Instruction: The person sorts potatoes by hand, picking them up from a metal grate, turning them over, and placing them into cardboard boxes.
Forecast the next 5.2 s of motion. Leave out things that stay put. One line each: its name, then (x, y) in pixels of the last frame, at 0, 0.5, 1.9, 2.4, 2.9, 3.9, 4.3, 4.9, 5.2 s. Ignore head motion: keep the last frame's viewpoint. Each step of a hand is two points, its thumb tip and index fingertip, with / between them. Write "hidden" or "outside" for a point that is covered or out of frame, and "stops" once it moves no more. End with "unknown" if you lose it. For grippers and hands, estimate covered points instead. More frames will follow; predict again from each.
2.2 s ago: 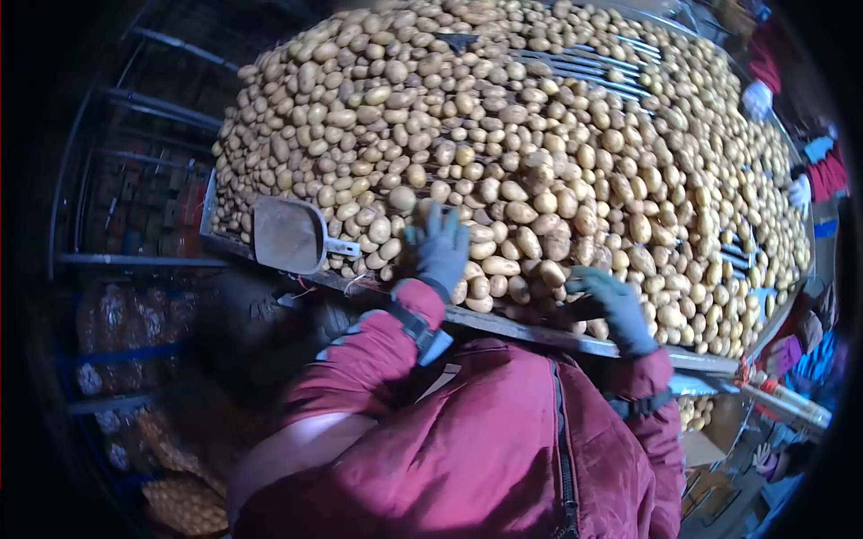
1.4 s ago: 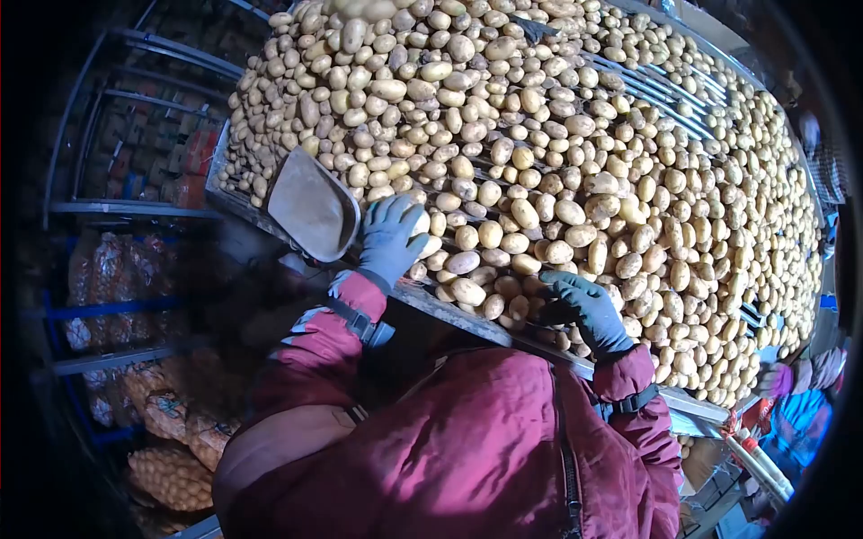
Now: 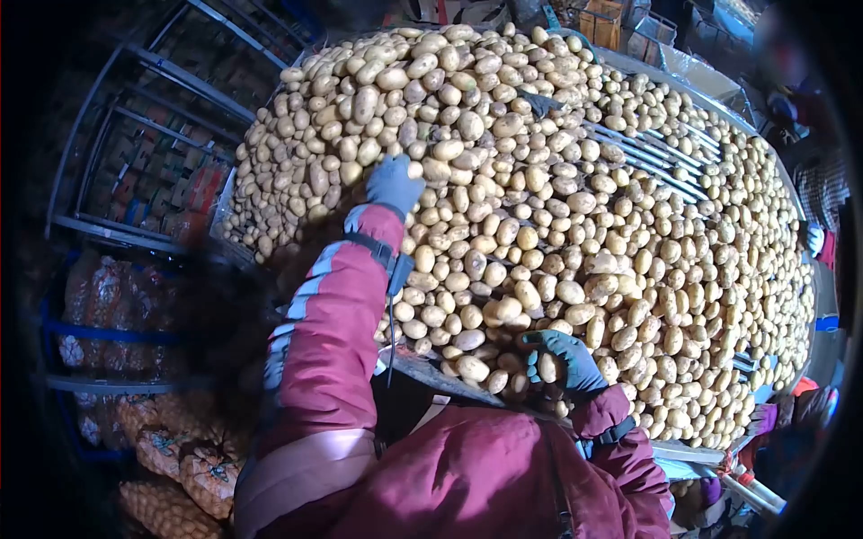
oval yellow potato: (547, 367) (558, 344) hidden hidden hidden hidden hidden hidden hidden
oval tan potato: (413, 170) (556, 313) hidden hidden hidden hidden hidden hidden hidden
left hand: (423, 180)/(410, 159) (491, 163)/(481, 140) (649, 460)/(659, 446) (516, 238)/(503, 214) (527, 207)/(521, 172) (481, 126)/(470, 102) (518, 195)/(511, 168) (420, 130)/(407, 124) (473, 183)/(455, 164)
right hand: (540, 351)/(532, 345) (568, 309)/(543, 311) (685, 518)/(689, 505) (649, 367)/(633, 357) (587, 329)/(575, 321) (583, 320)/(569, 319) stops

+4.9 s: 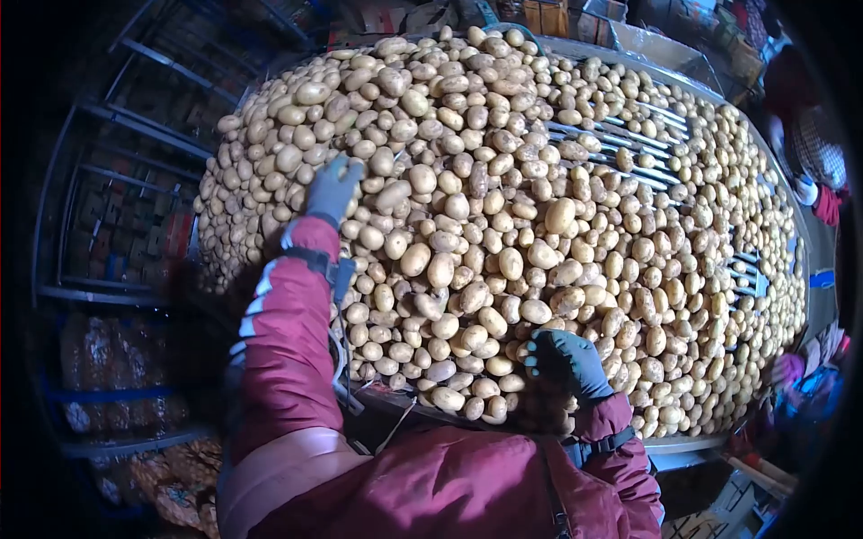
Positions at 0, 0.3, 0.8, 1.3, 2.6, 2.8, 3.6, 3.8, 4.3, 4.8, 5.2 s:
long yellow potato: hidden hidden hidden hidden (593, 368) (607, 380) outside outside hidden hidden hidden
round yellow potato: hidden hidden hidden hidden (568, 390) (580, 402) outside outside hidden hidden hidden
oval yellow potato: hidden hidden hidden hidden (495, 281) (586, 351) outside outside hidden hidden hidden
left hand: (358, 165)/(345, 159) (420, 212)/(400, 193) (535, 305)/(537, 256) (444, 185)/(433, 165) (501, 294)/(505, 269) (575, 362)/(580, 334) (631, 427)/(636, 413) (629, 435)/(634, 423) (598, 398)/(603, 382) (494, 340)/(487, 312) (485, 384)/(479, 360)
right hand: (554, 339)/(541, 336) (548, 339)/(535, 336) (576, 216)/(573, 193) (554, 255)/(567, 238) (614, 357)/(577, 346) (625, 374)/(597, 356) outside outside (671, 496)/(672, 485) (616, 427)/(603, 416) (513, 353)/(495, 346)

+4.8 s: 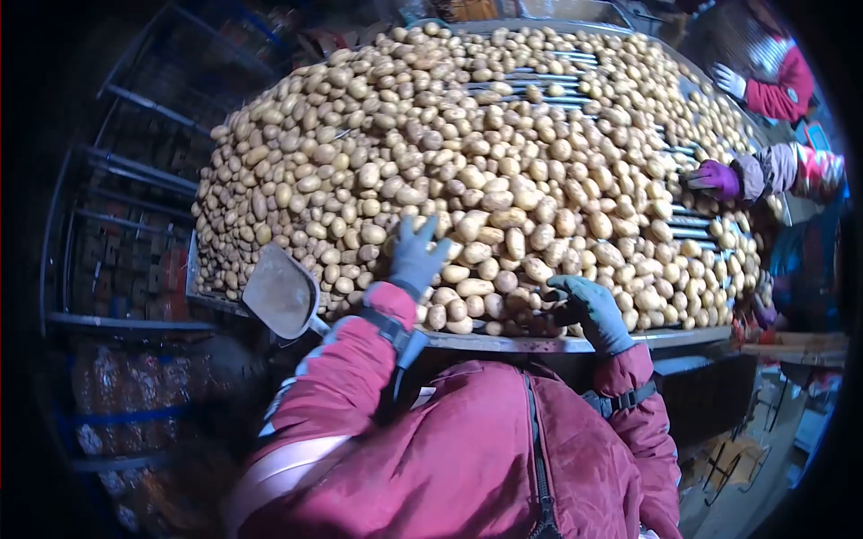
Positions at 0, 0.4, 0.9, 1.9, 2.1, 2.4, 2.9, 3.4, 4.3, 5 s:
oblong tan potato: hidden (425, 239) (417, 243) (410, 222) (410, 223) (406, 220) (439, 221) (478, 223) hidden hidden
round tan potato: hidden hidden (369, 172) (430, 227) (431, 227) (420, 225) (404, 202) (509, 230) (668, 447) hidden
smooth pale yellow potato: hidden (279, 192) (279, 192) (278, 192) (287, 185) (313, 185) (371, 206) (446, 210) (701, 452) hidden
left hand: (440, 244)/(429, 223) (430, 270)/(423, 253) (378, 178)/(378, 163) (300, 199)/(285, 187) (305, 190)/(286, 176) (331, 191)/(325, 180) (381, 195)/(391, 193) (442, 193)/(467, 198) (680, 459)/(705, 426) (676, 323)/(678, 309)
right hand: (569, 290)/(553, 283) (444, 231)/(431, 232) (434, 196)/(427, 212) (431, 202)/(421, 221) (424, 202)/(415, 221) (418, 206)/(411, 221) (392, 214)/(397, 203) (500, 219)/(480, 207) (684, 452)/(683, 430) (688, 402)/(681, 382)

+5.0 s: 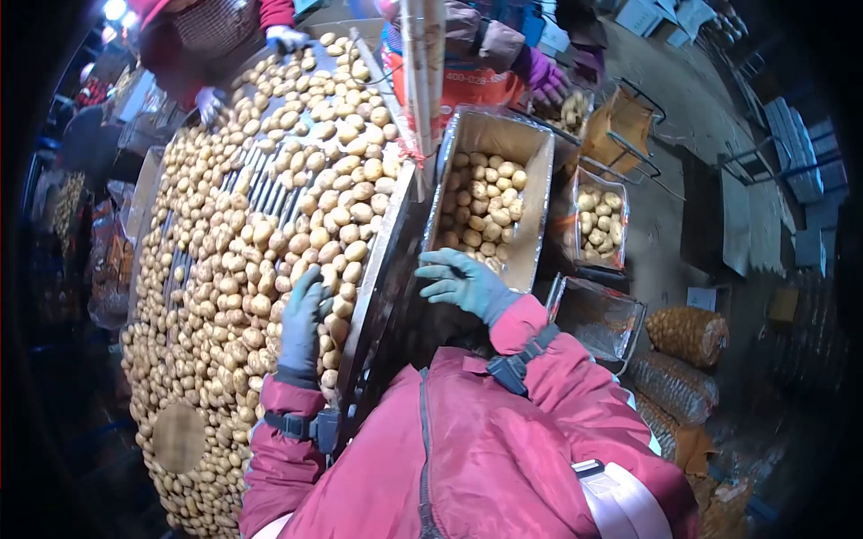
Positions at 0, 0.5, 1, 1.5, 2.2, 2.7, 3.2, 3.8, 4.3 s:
large pale oblong potato: hidden hidden hidden hidden hidden (279, 295) (275, 326) (272, 364) (274, 382)
left hand: (317, 288)/(318, 270) (233, 428)/(217, 426) (255, 416)/(238, 414) (238, 389)/(229, 389) (220, 254)/(204, 252) (206, 321)/(201, 325) (235, 284)/(217, 273) (250, 347)/(259, 339) (262, 372)/(261, 357)
right hand: (447, 256)/(424, 257) (310, 356)/(308, 362) (270, 456)/(256, 440) (257, 433)/(238, 415) (268, 258)/(263, 249) (274, 240)/(276, 241) (285, 318)/(278, 289) (232, 290)/(230, 279) (288, 301)/(271, 290)

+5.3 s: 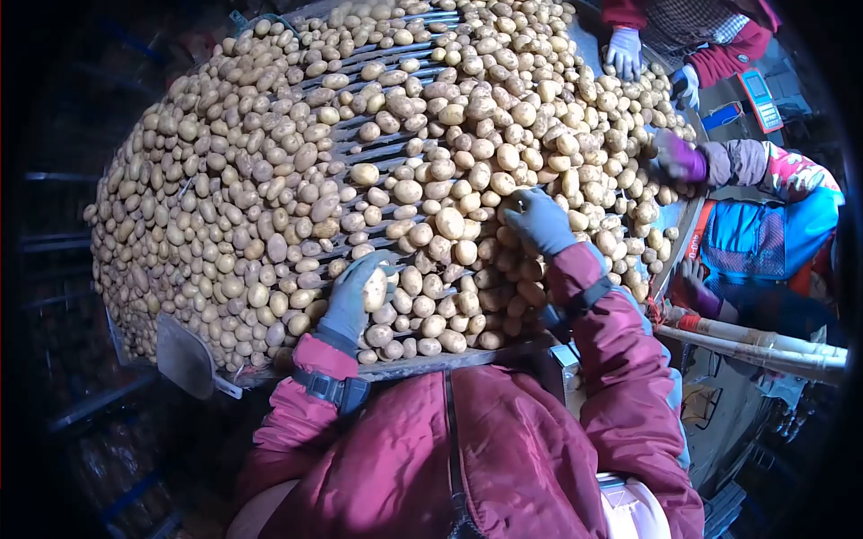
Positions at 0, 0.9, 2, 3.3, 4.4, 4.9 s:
large pale oblong potato: (375, 288) (357, 307) (351, 325) (476, 347) (531, 416) hidden
left hand: (370, 271)/(384, 269) (356, 285)/(371, 277) (356, 306)/(368, 295) (411, 194)/(406, 178) (446, 239)/(451, 214) (430, 227)/(430, 206)
right hand: (504, 210)/(513, 203) (418, 243)/(423, 202) (395, 253)/(404, 229) (483, 322)/(460, 330) (533, 420)/(538, 402) (587, 429)/(584, 416)

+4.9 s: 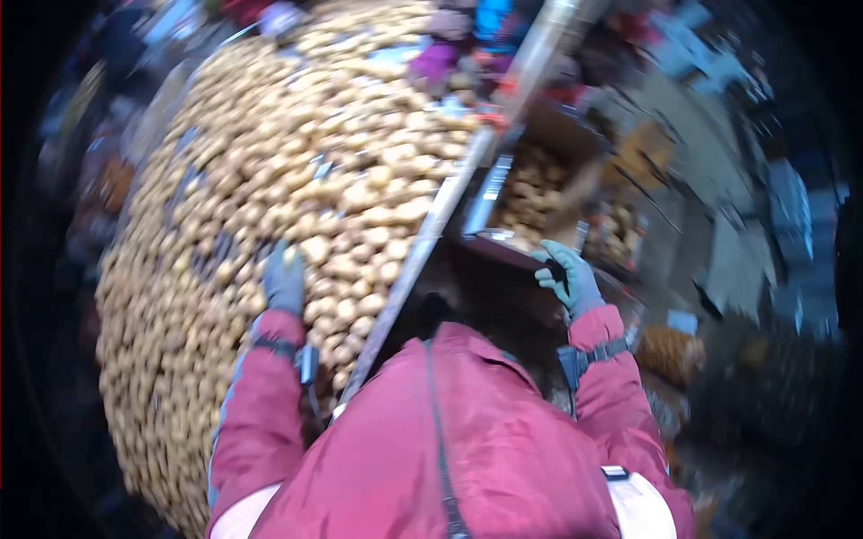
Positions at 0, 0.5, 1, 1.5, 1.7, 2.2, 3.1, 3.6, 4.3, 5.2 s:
small yellow potato: hidden (341, 319) (342, 362) (352, 349) (345, 351) (324, 338) (343, 355) (346, 357) (371, 329) (565, 327)
pale oval potato: hidden hidden hidden hidden hidden hidden (234, 368) (270, 350) (344, 315) (570, 308)
left hand: (295, 259)/(283, 247) (307, 335)/(291, 319) (289, 358)/(264, 349) (249, 370)/(234, 369) (259, 354)/(236, 346) (246, 381)/(222, 382) (228, 373)/(221, 362) (252, 355)/(249, 345) (351, 330)/(335, 300) (285, 314)/(279, 294)
right hand: (555, 248)/(545, 243) (324, 306)/(325, 318) (320, 363)/(318, 371) (335, 353)/(328, 354) (328, 355)/(324, 358) (305, 342)/(305, 349) (325, 358)/(320, 362) (328, 360)/(322, 364) (345, 302)/(343, 315) (565, 303)/(568, 300)

